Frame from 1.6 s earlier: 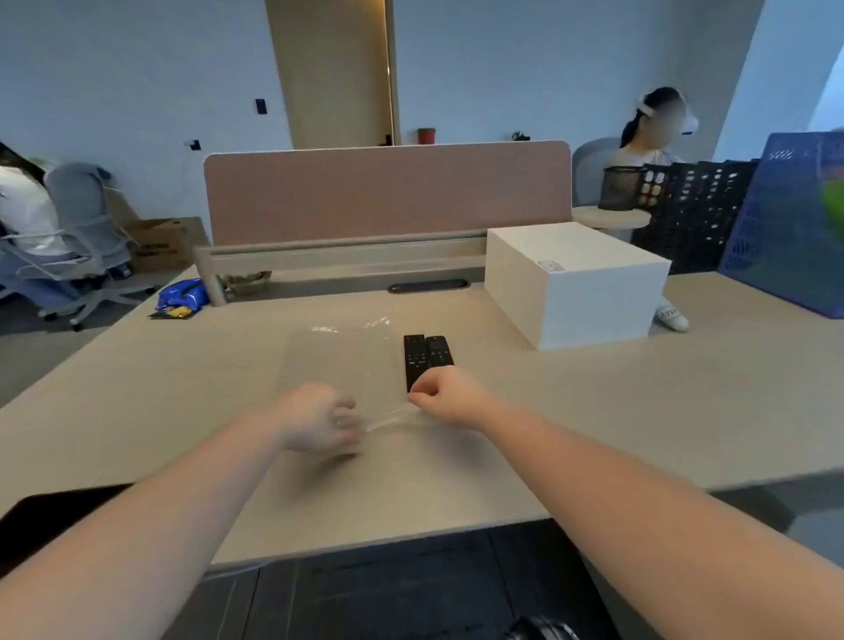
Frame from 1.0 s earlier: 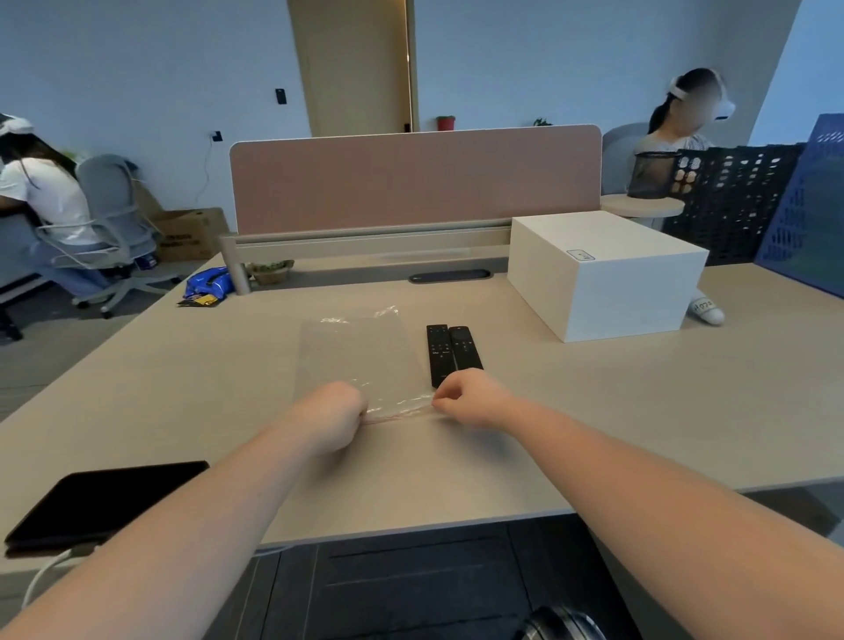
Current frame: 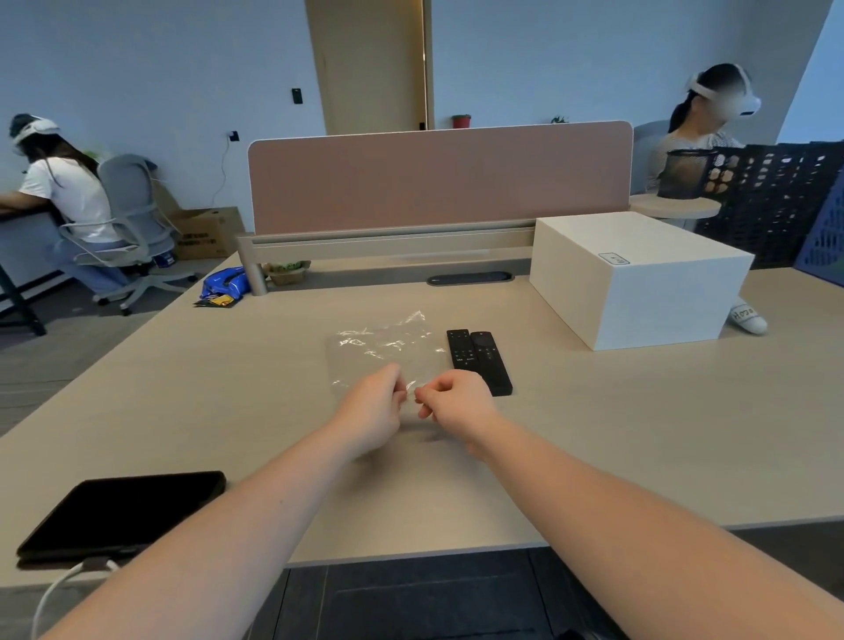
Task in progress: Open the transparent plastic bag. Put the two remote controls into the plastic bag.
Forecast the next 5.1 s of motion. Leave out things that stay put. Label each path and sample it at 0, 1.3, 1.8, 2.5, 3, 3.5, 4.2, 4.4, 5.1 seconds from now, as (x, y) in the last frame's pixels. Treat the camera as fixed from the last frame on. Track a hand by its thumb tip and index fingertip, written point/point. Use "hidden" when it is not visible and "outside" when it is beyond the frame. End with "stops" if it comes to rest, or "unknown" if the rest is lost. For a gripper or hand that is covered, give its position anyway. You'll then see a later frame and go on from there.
transparent plastic zip bag: (385, 360) (391, 358) (381, 357) (370, 352) (375, 347) (369, 350) (368, 345) (372, 347) (376, 351)
black remote control: (463, 355) (463, 355) (453, 354) (464, 310) (441, 368) (385, 356) (363, 339) stops
black remote control: (491, 363) (491, 363) (491, 363) (491, 363) (491, 363) (491, 363) (491, 363) (491, 363) (490, 336)
left hand: (395, 391)/(402, 394) (374, 375)/(395, 335) (368, 379)/(386, 345) (394, 384)/(394, 351) (394, 376)/(404, 330) (390, 379)/(407, 337) (375, 385)/(399, 346) (378, 382)/(403, 343) (386, 381)/(406, 335)
right hand: (418, 389)/(418, 402) (463, 382)/(476, 384) (459, 379)/(482, 371) (474, 325)/(486, 341) (448, 375)/(468, 380) (422, 385)/(417, 387) (408, 387)/(402, 372) (447, 371)/(443, 367) (513, 359)/(508, 347)

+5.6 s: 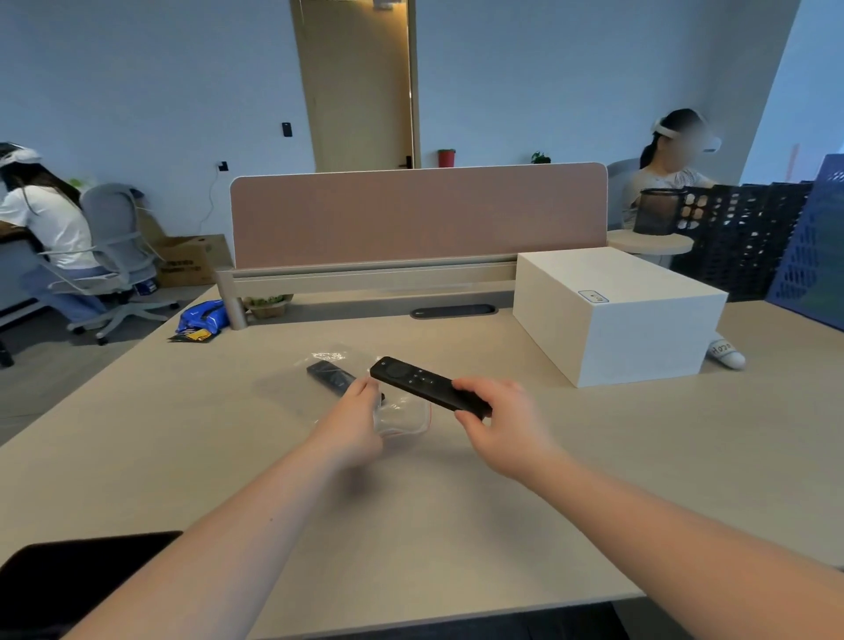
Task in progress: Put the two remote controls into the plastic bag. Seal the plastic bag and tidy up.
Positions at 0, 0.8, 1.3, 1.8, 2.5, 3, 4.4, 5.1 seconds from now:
black remote control: (430, 387) (413, 397) (373, 379) (363, 374) (364, 383) stops
left hand: (372, 430)/(378, 396) (369, 420)/(385, 361) (367, 423)/(385, 361) (360, 432)/(381, 372) (349, 452)/(368, 419) (350, 442)/(347, 454) (340, 433)/(343, 441) (328, 444)/(328, 459)
right hand: (463, 402)/(450, 375) (444, 417)/(436, 414) (402, 402)/(395, 406) (399, 408)/(383, 412) (442, 411)/(415, 380) (385, 446)/(382, 446) (364, 445)/(362, 452) (420, 436)/(405, 440)

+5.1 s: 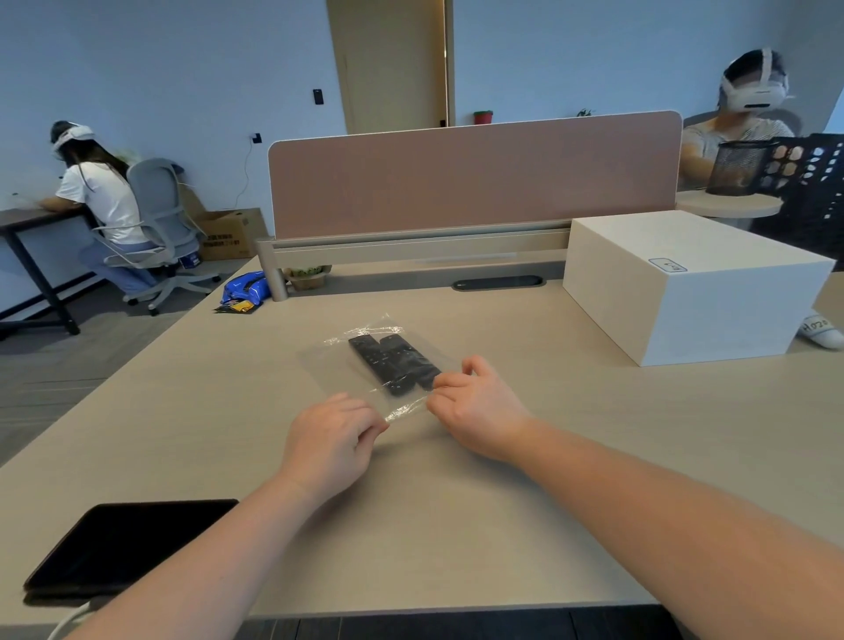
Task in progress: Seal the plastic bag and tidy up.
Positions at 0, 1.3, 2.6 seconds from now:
transparent plastic zip bag: (388, 369) (423, 388) (509, 340)
black remote control: (380, 364) (380, 364) (509, 318)
black remote control: (411, 362) (411, 362) (533, 324)
left hand: (378, 420)/(377, 435) (408, 443)/(382, 452) (513, 344)/(504, 337)
right hand: (470, 413)/(455, 417) (561, 397)/(532, 387) (556, 335)/(554, 311)

